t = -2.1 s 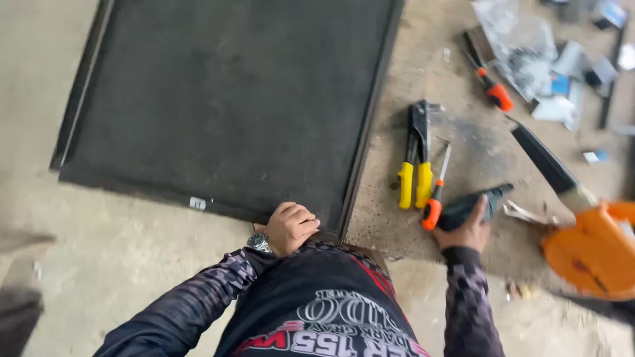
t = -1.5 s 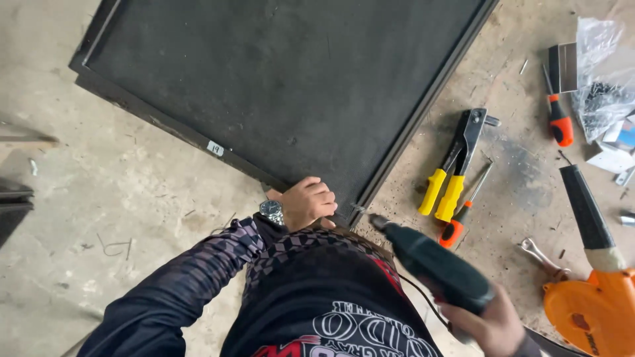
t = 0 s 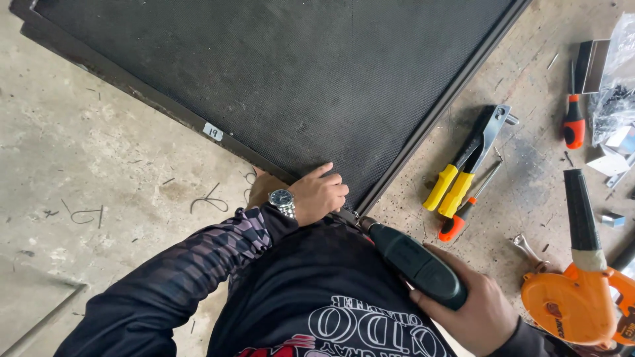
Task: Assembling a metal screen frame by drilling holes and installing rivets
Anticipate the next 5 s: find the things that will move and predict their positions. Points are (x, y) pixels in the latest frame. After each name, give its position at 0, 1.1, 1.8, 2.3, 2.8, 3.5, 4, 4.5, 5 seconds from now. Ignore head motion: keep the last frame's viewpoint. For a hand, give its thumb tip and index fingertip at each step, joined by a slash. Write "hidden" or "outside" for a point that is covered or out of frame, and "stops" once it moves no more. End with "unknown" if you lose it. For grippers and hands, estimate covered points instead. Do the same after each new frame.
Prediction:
dark green electric drill: (417, 266) (411, 256) (413, 250) (413, 259) (444, 255) (480, 266) (455, 279) (458, 280) (452, 285)
black metal mesh screen frame: (288, 79) (290, 77) (298, 79) (314, 75) (331, 73) (307, 73) (276, 57) (279, 51) (277, 52)
left hand: (340, 200)/(334, 205) (339, 216)/(337, 201) (343, 216)/(338, 202) (342, 217)/(337, 203) (342, 216)/(339, 202) (337, 198)/(364, 202) (341, 204)/(369, 203) (332, 195)/(363, 206) (327, 201)/(356, 192)
right hand: (413, 295)/(423, 247) (411, 284)/(412, 233) (413, 280)/(416, 226) (449, 284)/(421, 236) (456, 291)/(459, 239) (475, 295)/(491, 280) (453, 305)/(459, 297) (457, 301)/(463, 297) (447, 308)/(458, 289)

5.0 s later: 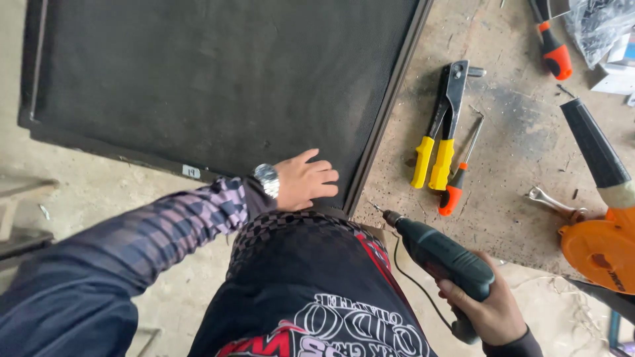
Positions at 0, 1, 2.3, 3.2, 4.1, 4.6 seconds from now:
dark green electric drill: (444, 258) (470, 227) (487, 201) (413, 162) (395, 149) (414, 155)
black metal mesh screen frame: (218, 89) (254, 97) (268, 103) (271, 112) (280, 114) (278, 115)
left hand: (308, 206)/(331, 190) (286, 200)/(284, 202) (286, 192)/(269, 179) (310, 193)/(321, 187) (316, 191)/(307, 161) (314, 193)/(319, 187)
right hand: (442, 283)/(453, 261) (475, 246)/(466, 238) (500, 221)/(492, 200) (432, 172)/(422, 173) (412, 156)/(398, 157) (436, 163)/(425, 159)

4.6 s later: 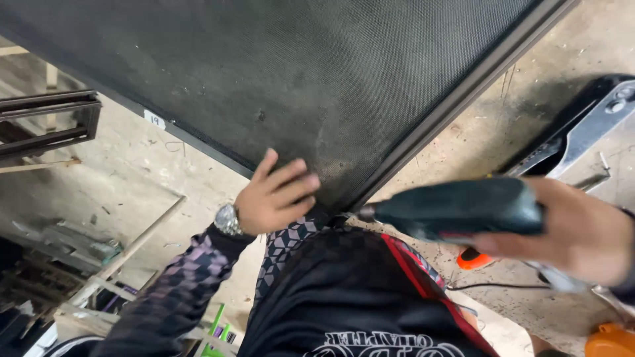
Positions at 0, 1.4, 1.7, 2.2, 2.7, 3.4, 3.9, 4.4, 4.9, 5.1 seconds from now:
dark green electric drill: (456, 211) (441, 265) (440, 268) (528, 268) (521, 260) (499, 247) (495, 253) (404, 182) (395, 173) (397, 174)
black metal mesh screen frame: (293, 79) (282, 84) (280, 88) (290, 70) (286, 70) (271, 66) (284, 64) (278, 79) (285, 79) (287, 80)
left hand: (308, 202)/(315, 200) (300, 214)/(314, 203) (300, 197)/(312, 194) (281, 196)/(279, 185) (285, 230)/(276, 204) (285, 203)/(266, 168) (275, 177)/(282, 151) (268, 191)/(277, 147) (273, 184)/(274, 144) (275, 185)/(274, 144)
right hand: (479, 244)/(471, 221) (447, 305)/(443, 261) (448, 307)/(441, 262) (543, 303)/(536, 289) (533, 287)/(520, 253) (514, 278)/(495, 251) (517, 292)/(507, 274) (422, 210)/(409, 195) (414, 193)/(398, 180) (415, 194)/(398, 178)

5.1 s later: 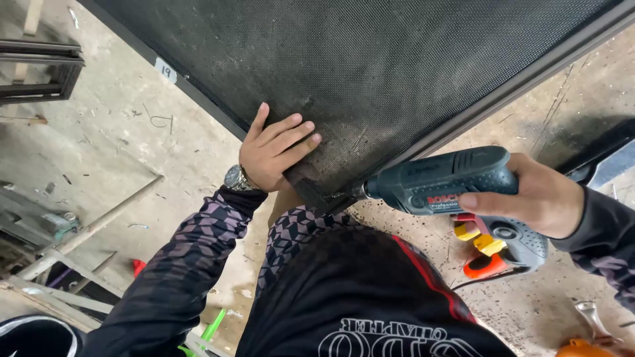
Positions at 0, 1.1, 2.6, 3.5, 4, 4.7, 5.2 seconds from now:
dark green electric drill: (443, 183) (430, 190) (421, 175) (416, 185) (410, 196) (425, 193) (441, 193)
black metal mesh screen frame: (342, 74) (337, 78) (341, 65) (341, 61) (341, 61) (347, 43) (350, 45)
left hand: (315, 177)/(319, 136) (303, 182)/(317, 135) (308, 175)/(317, 134) (311, 172)/(317, 137) (311, 175)/(317, 136) (312, 174)/(318, 134) (307, 179)/(321, 137)
right hand: (463, 205)/(440, 188) (460, 203)/(442, 190) (449, 201)/(440, 194) (443, 211)/(435, 186) (444, 218)/(432, 178) (444, 218)/(421, 175) (471, 211)/(457, 185)

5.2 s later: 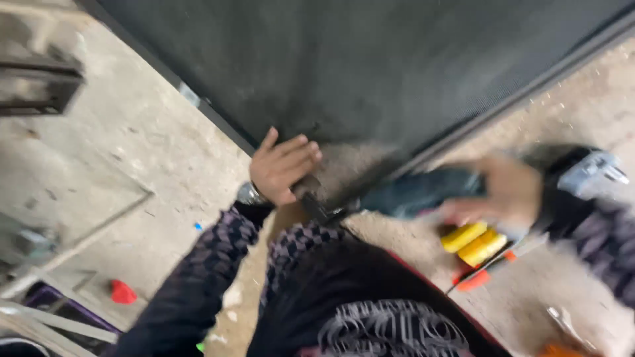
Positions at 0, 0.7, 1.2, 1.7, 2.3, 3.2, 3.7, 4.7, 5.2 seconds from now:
dark green electric drill: (422, 193) outside (576, 257) (563, 282) stops
yellow-handled rivet gun: (561, 180) (561, 180) (561, 180) (513, 201) outside outside outside outside (438, 288)
black metal mesh screen frame: (347, 79) outside outside outside outside outside outside outside outside
small metal rivet: hidden hidden hidden hidden (610, 273) outside outside (388, 248) (420, 216)
left hand: (308, 190)/(320, 154) (317, 224)/(332, 199) (341, 226)/(346, 202) (509, 213)/(512, 164) outside outside/(290, 355) outside/(297, 347) (281, 188)/(277, 176) (305, 195)/(295, 176)
right hand: (448, 217)/(436, 197) outside (516, 266)/(575, 268) (563, 204)/(570, 207) (606, 279)/(609, 268) outside outside outside/(468, 331) (427, 281)/(419, 254)

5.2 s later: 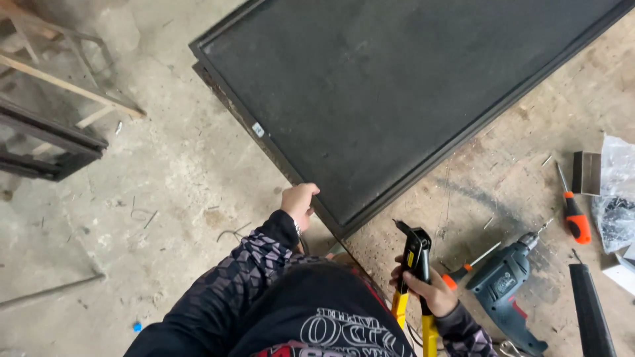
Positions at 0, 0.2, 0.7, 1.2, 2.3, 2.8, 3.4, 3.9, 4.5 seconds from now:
yellow-handled rivet gun: (415, 280) (415, 280) (408, 276) (397, 260) (379, 251) (372, 236) (376, 232) (351, 208) (375, 237)
black metal mesh screen frame: (382, 79) (382, 84) (373, 88) (372, 92) (369, 111) (373, 111) (368, 115) (365, 120) (362, 125)
small metal rivet: (395, 221) (390, 219) (368, 226) (352, 220) hidden hidden hidden hidden hidden
left hand: (317, 189)/(307, 187) (317, 194)/(302, 189) (316, 195)/(313, 170) (320, 250)/(332, 201) (331, 224)/(331, 215) (327, 228)/(336, 205) (323, 219)/(331, 209) (322, 227)/(330, 210) (326, 223)/(338, 209)
right hand: (406, 275)/(397, 260) (410, 269)/(397, 258) (401, 270)/(385, 256) (387, 252)/(384, 257) (360, 242)/(366, 242) (350, 232)/(354, 218) (350, 216)/(355, 207) (347, 214)/(345, 197) (351, 227)/(357, 210)

